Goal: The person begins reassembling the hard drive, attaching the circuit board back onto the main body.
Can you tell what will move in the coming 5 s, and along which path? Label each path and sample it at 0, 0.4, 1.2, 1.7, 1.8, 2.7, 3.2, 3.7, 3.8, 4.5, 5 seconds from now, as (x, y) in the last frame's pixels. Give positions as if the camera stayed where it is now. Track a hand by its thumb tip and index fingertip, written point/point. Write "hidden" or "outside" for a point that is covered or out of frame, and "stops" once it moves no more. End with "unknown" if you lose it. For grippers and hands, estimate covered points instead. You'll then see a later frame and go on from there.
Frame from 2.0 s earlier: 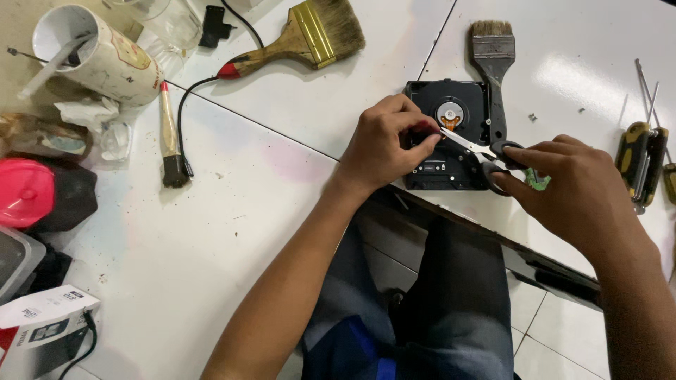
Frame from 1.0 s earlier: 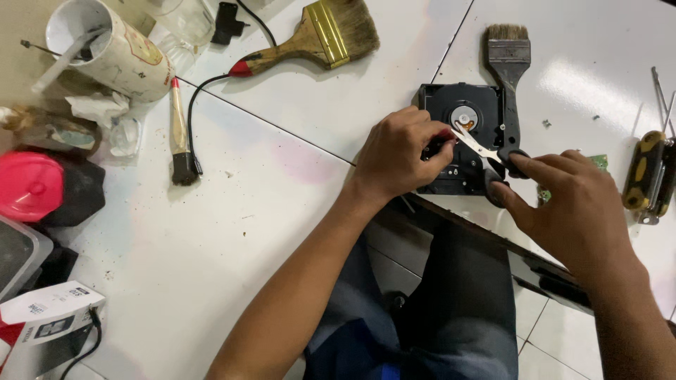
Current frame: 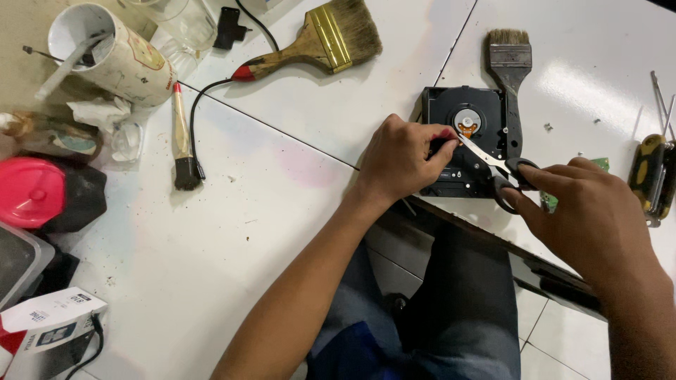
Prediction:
black-handled scissors: (494, 164) (496, 165) (489, 164) (523, 140) (543, 127) (572, 122) stops
left hand: (455, 144)/(455, 141) (455, 144)/(456, 139) (455, 142)/(454, 139) (453, 148)/(455, 145) (455, 154)/(456, 147) (501, 260)/(500, 264) (573, 255)/(607, 156) (461, 154)/(468, 129) (459, 147)/(458, 139) (452, 142)/(459, 133) (459, 144)/(462, 133)
right hand: (507, 195)/(519, 180) (507, 192)/(517, 179) (498, 192)/(505, 177) (528, 170)/(546, 153) (542, 156)/(564, 141) (524, 151)/(530, 138) (527, 162)/(528, 154) (510, 157)/(514, 137) (510, 158)/(515, 137) (531, 155)/(528, 140) (544, 156)/(542, 139)

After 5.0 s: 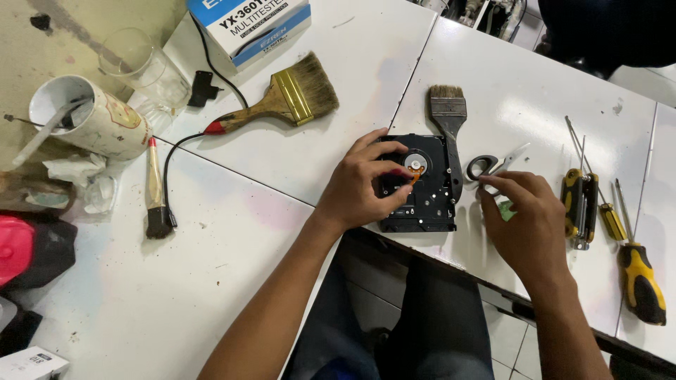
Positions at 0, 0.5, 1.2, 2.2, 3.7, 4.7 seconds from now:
green circuit board: (511, 211) (511, 211) (513, 224) (489, 232) (429, 223) (420, 214)
left hand: (408, 186)/(410, 176) (408, 182)/(405, 181) (408, 186)/(406, 181) (407, 180)/(406, 179) (403, 170)/(401, 170) (402, 169)/(400, 170)
right hand: (484, 193)/(480, 178) (539, 195)/(542, 181) (516, 251)/(505, 201) (513, 216)/(505, 233) (454, 229)/(454, 238) (422, 234)/(424, 188)

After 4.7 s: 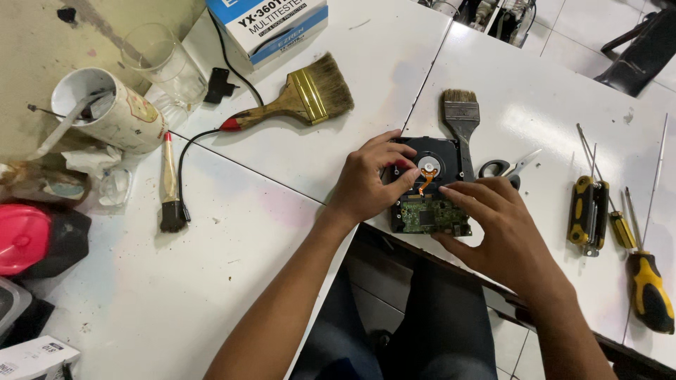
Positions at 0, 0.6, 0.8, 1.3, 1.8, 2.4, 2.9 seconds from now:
green circuit board: (433, 215) (456, 203) (479, 197) (433, 201) (436, 214) stops
left hand: (415, 170)/(413, 171) (414, 170)/(413, 171) (415, 170)/(413, 172) (433, 203)/(428, 169) (430, 243)/(436, 191) (419, 230)/(434, 195) (427, 232)/(434, 198)
right hand: (433, 236)/(438, 190) (449, 227)/(460, 181) (483, 197)/(491, 188) (456, 187)/(475, 189) (453, 195)/(459, 192) (483, 184)/(479, 184) (487, 188)/(482, 187)

